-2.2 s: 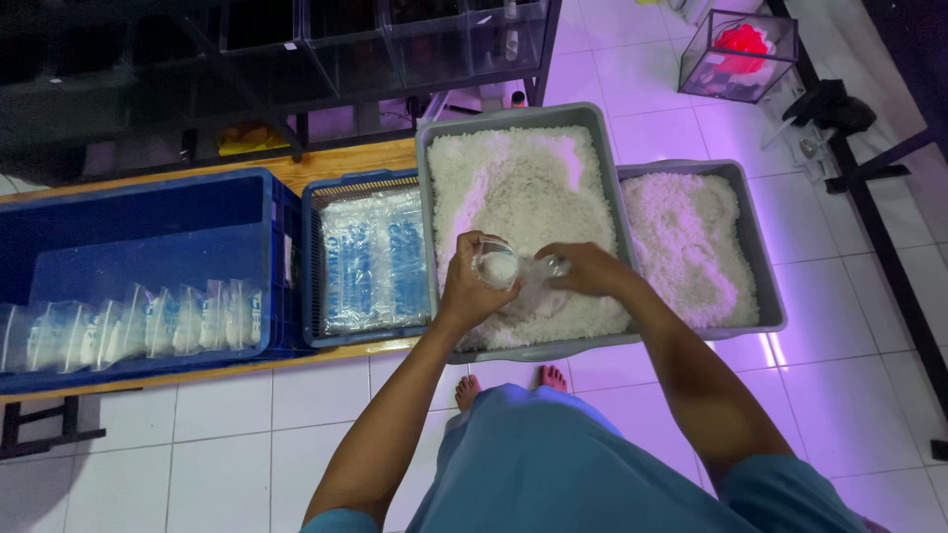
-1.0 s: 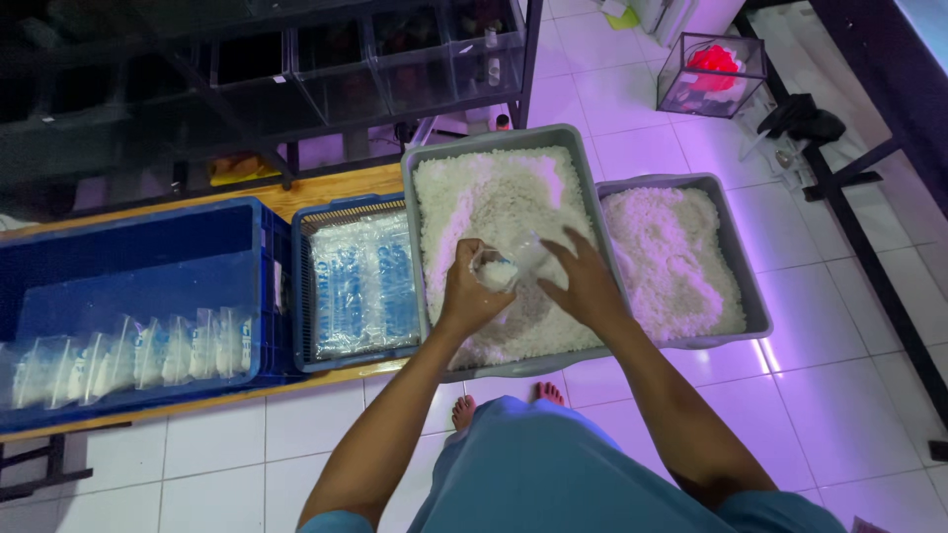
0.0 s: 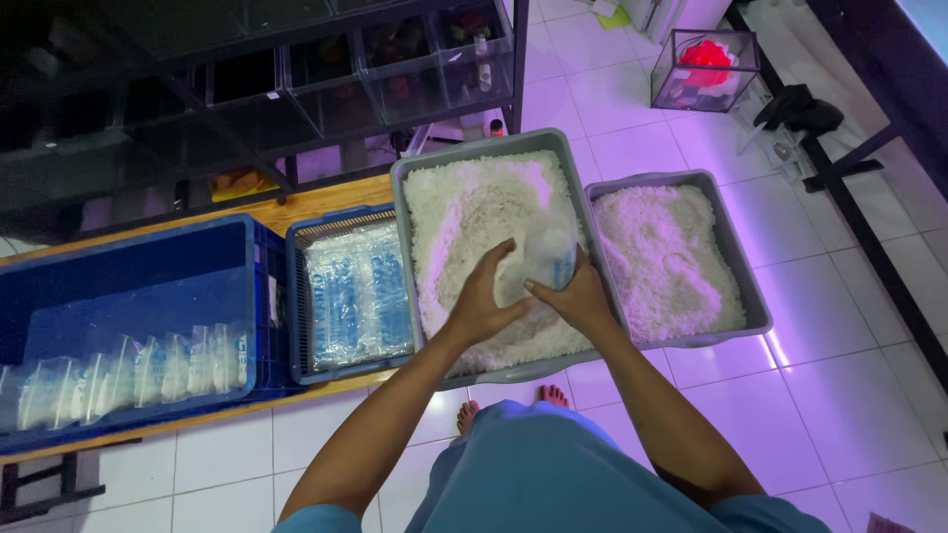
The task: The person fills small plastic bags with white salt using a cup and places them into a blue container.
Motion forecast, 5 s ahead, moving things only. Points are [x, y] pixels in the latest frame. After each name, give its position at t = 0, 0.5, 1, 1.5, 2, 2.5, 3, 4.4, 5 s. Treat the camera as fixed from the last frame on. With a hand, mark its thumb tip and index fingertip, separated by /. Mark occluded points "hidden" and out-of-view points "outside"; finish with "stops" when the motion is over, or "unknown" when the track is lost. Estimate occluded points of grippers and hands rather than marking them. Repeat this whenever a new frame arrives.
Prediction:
small blue-printed plastic bag: [547, 259] [507, 260] [501, 260] [510, 274] [513, 286] [514, 301] stops
left hand: [535, 304]/[510, 244] [518, 259]/[505, 228] [517, 278]/[487, 237] [523, 280]/[508, 253] [523, 292]/[515, 267] [519, 304]/[511, 277] [491, 292]/[491, 291] [503, 291]/[502, 290] [509, 292]/[509, 290]
right hand: [521, 289]/[556, 245] [514, 314]/[511, 262] [501, 320]/[499, 285] [521, 325]/[509, 299] [524, 327]/[517, 300] [540, 286]/[537, 276] [542, 283]/[540, 277] [530, 293]/[530, 283] [525, 295]/[523, 285]

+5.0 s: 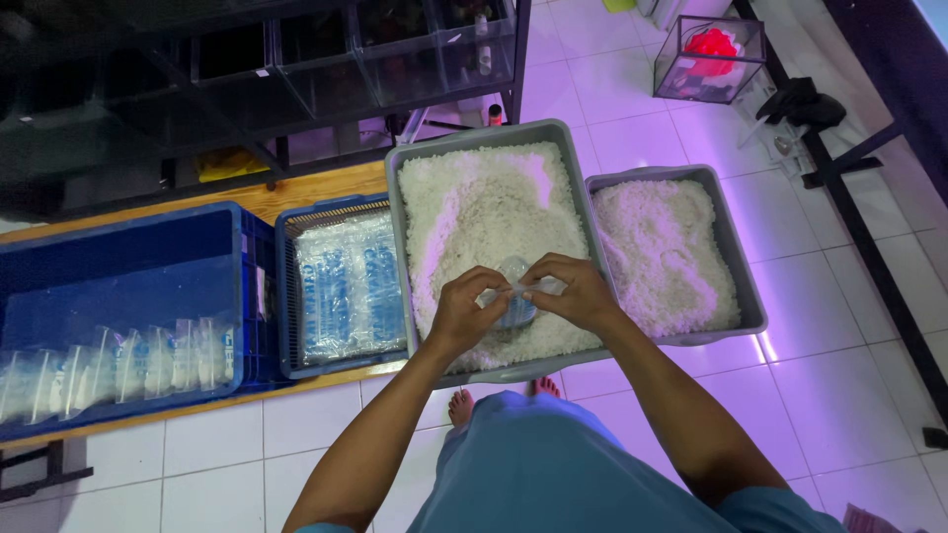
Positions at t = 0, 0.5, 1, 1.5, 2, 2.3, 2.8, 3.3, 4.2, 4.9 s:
small blue-printed plastic bag: [512, 306] [515, 308] [513, 308] [500, 315] [507, 311] [513, 307] [515, 304] [474, 292] [290, 329] [80, 342]
left hand: [509, 293]/[509, 291] [511, 295]/[513, 294] [498, 304]/[495, 296] [487, 300]/[488, 299] [488, 300]/[488, 301] [484, 303]/[484, 302] [489, 299]/[488, 300] [439, 282]/[440, 283] [274, 311]/[269, 313] [47, 316]/[48, 313]
right hand: [525, 296]/[523, 286] [524, 292]/[521, 293] [529, 294]/[527, 291] [499, 296]/[503, 293] [515, 291]/[521, 292] [539, 288]/[544, 288] [537, 279]/[543, 280] [497, 269]/[494, 267] [309, 306]/[307, 302] [99, 305]/[102, 299]

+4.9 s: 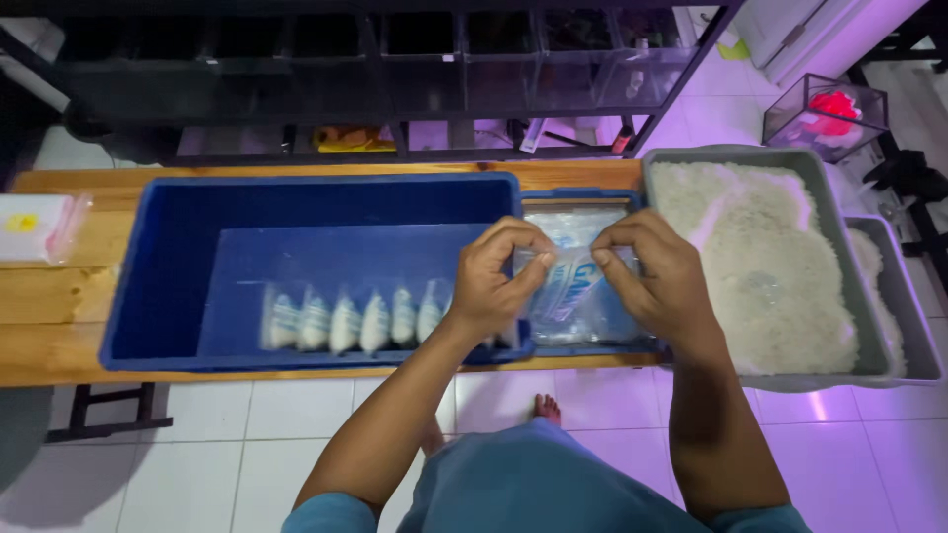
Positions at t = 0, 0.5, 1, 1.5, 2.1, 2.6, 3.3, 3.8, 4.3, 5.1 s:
small blue-printed plastic bag: [569, 284] [388, 263] [269, 255] [111, 251] [169, 293] [205, 302] [252, 321] stops
left hand: [552, 253]/[546, 251] [379, 235]/[378, 235] [263, 230]/[262, 231] [118, 227]/[114, 223] [172, 285]/[171, 287] [222, 310]/[212, 322] [257, 328]/[289, 293] [263, 358]/[295, 318] [233, 312]/[262, 276] [441, 309]/[456, 321]
right hand: [597, 252]/[595, 246] [412, 237]/[424, 231] [273, 222]/[291, 224] [124, 216]/[146, 219] [177, 280]/[192, 278] [194, 301]/[216, 297] [224, 312]/[217, 312] [217, 312]/[218, 317] [256, 294]/[254, 282] [483, 303]/[479, 300]

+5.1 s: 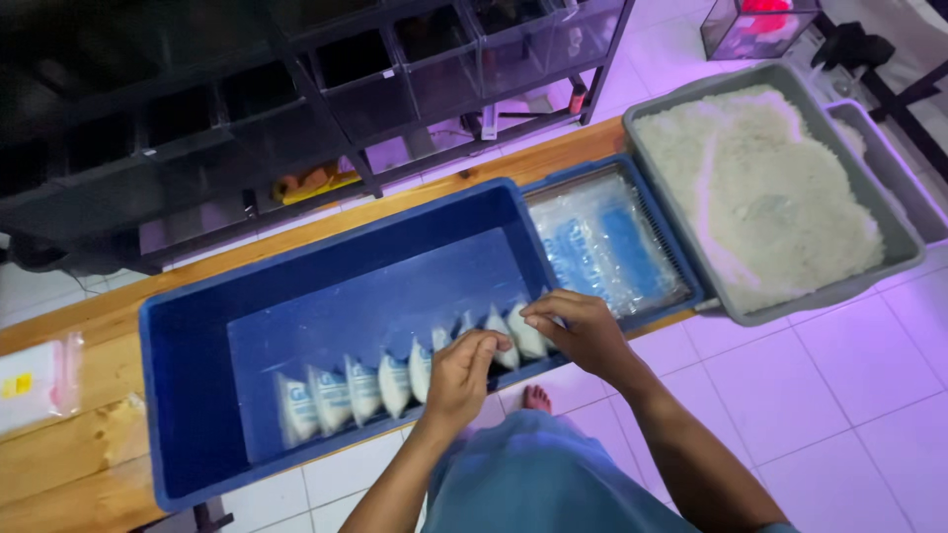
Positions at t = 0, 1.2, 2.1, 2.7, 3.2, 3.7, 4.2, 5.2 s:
small blue-printed plastic bag: hidden hidden hidden [630, 245] [638, 227] [661, 238] [684, 242] [701, 267]
left hand: [489, 337]/[507, 343] [631, 274]/[636, 243] [617, 279]/[603, 267] [621, 276]/[614, 269] [624, 243]/[582, 229] [626, 224]/[619, 210] [656, 226]/[649, 210] [710, 297]/[714, 230]
right hand: [527, 317]/[522, 315] [631, 306]/[620, 262] [636, 303]/[623, 245] [642, 288]/[643, 285] [671, 274]/[681, 275] [694, 253]/[693, 253] [714, 223]/[703, 229] [699, 279]/[695, 270]

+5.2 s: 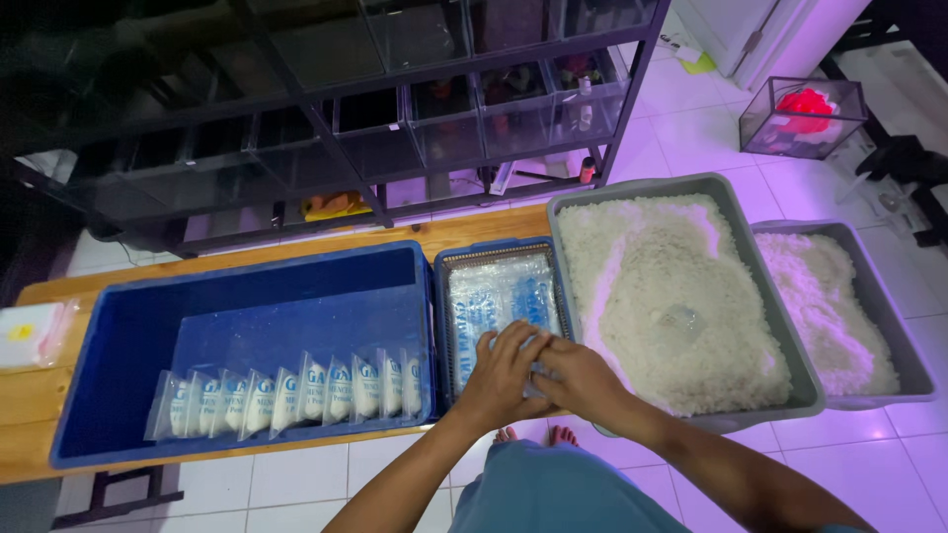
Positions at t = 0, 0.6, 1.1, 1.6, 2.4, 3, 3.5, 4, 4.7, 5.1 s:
clear plastic cup: [680, 320] [680, 320] [683, 315] [684, 295] [658, 283] [704, 305] [768, 272] [763, 264] [657, 322] [717, 315]
small blue-printed plastic bag: [536, 367] [527, 370] [542, 359] [593, 344] [684, 336] [669, 329] [719, 301] [707, 307] [649, 337] [670, 332]
left hand: [549, 398]/[547, 334] [546, 389]/[530, 333] [568, 374]/[545, 326] [627, 354]/[592, 316] [725, 357]/[689, 304] [707, 348]/[665, 298] [748, 321]/[701, 269] [735, 328]/[694, 278] [692, 359]/[643, 299] [706, 350]/[665, 304]
right hand: [529, 378]/[531, 369] [533, 381]/[521, 356] [673, 325]/[676, 297] [692, 309]/[681, 274] [663, 300]/[659, 264] [706, 309]/[708, 285] [770, 285]/[784, 237] [761, 282]/[793, 237] [658, 329]/[645, 303] [725, 313]/[717, 286]

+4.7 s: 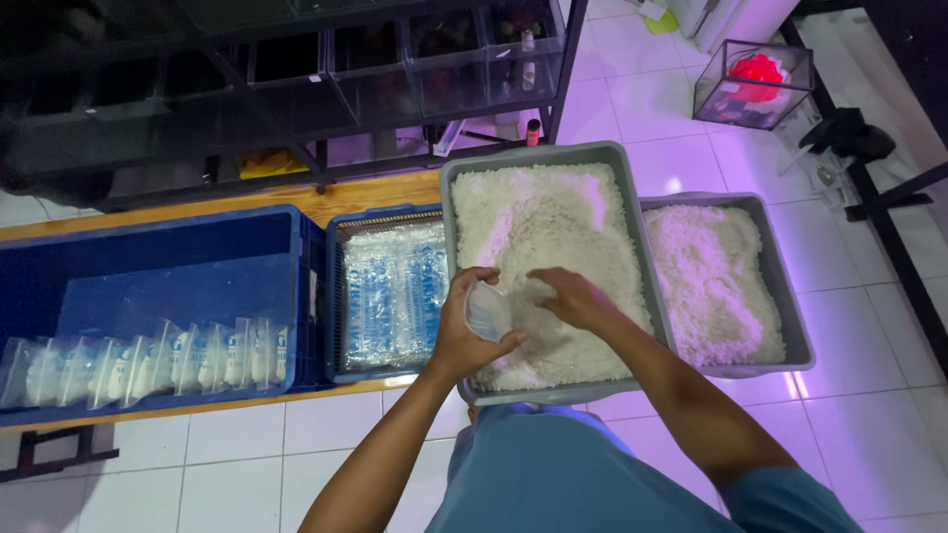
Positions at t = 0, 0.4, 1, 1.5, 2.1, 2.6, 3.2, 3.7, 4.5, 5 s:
clear plastic cup: [539, 293] [577, 288] [597, 271] [573, 290] [534, 321] [608, 240] [608, 236] [571, 277] [562, 302] [549, 323]
small blue-printed plastic bag: [489, 311] [514, 306] [563, 285] [524, 288] [488, 289] [541, 275] [543, 275] [537, 298] [512, 320] [499, 326]
left hand: [527, 334]/[488, 272] [545, 325]/[512, 277] [584, 305]/[556, 255] [554, 304]/[516, 252] [522, 303]/[485, 252] [561, 295]/[531, 244] [567, 291]/[532, 241] [567, 312]/[530, 263] [540, 340]/[514, 285] [531, 342]/[500, 291]
right hand: [539, 300]/[530, 273] [580, 287]/[583, 259] [598, 284]/[598, 242] [578, 294]/[583, 262] [527, 331]/[527, 309] [607, 250]/[622, 204] [601, 255]/[626, 212] [568, 284]/[576, 252] [559, 305]/[574, 277] [547, 323]/[557, 302]

